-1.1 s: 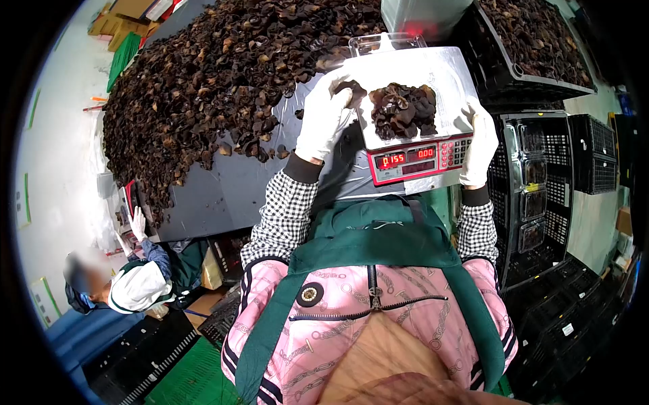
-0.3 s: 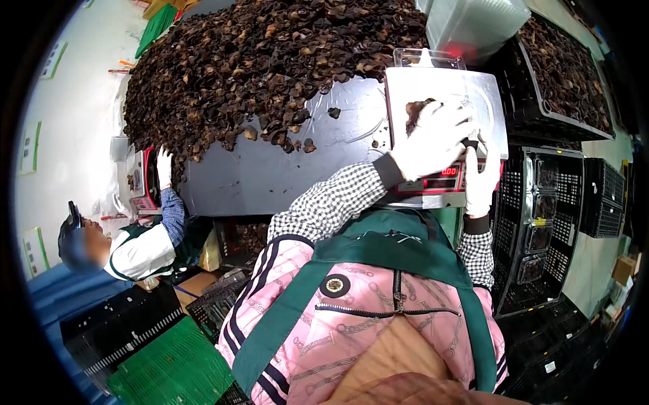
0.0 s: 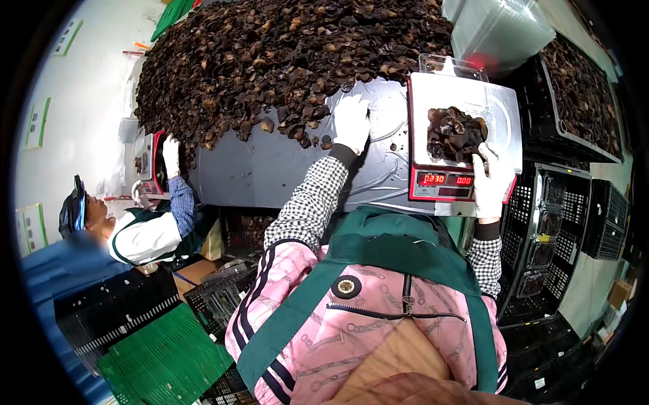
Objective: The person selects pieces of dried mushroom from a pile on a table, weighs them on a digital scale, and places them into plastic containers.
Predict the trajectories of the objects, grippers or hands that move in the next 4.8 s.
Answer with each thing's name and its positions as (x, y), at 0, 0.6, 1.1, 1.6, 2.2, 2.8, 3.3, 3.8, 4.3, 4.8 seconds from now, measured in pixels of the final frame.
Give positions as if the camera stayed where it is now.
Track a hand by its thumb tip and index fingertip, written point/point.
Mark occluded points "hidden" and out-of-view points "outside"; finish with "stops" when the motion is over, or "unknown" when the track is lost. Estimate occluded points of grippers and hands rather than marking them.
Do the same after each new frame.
dark dried mushroom piece: (326, 142) (326, 114) (389, 143) (448, 128) (458, 118) hidden hidden hidden hidden hidden
dark dried mushroom piece: hidden (480, 155) (480, 155) (486, 168) (482, 131) hidden hidden hidden hidden hidden
left hand: (367, 113)/(368, 104) (319, 113)/(322, 110) (388, 145)/(397, 138) (452, 135)/(457, 122) (455, 118)/(455, 106) (450, 86)/(452, 79) (460, 69)/(455, 63) (418, 49)/(418, 59) (434, 55)/(439, 78) (428, 153)/(424, 126)
right hand: (477, 158)/(482, 147) (491, 160)/(501, 144) (444, 182)/(456, 158) (482, 180)/(490, 164) (494, 137)/(497, 124) (486, 158)/(487, 148) (500, 151)/(505, 145) (508, 156)/(512, 144) (505, 168)/(494, 160) (493, 166)/(488, 164)

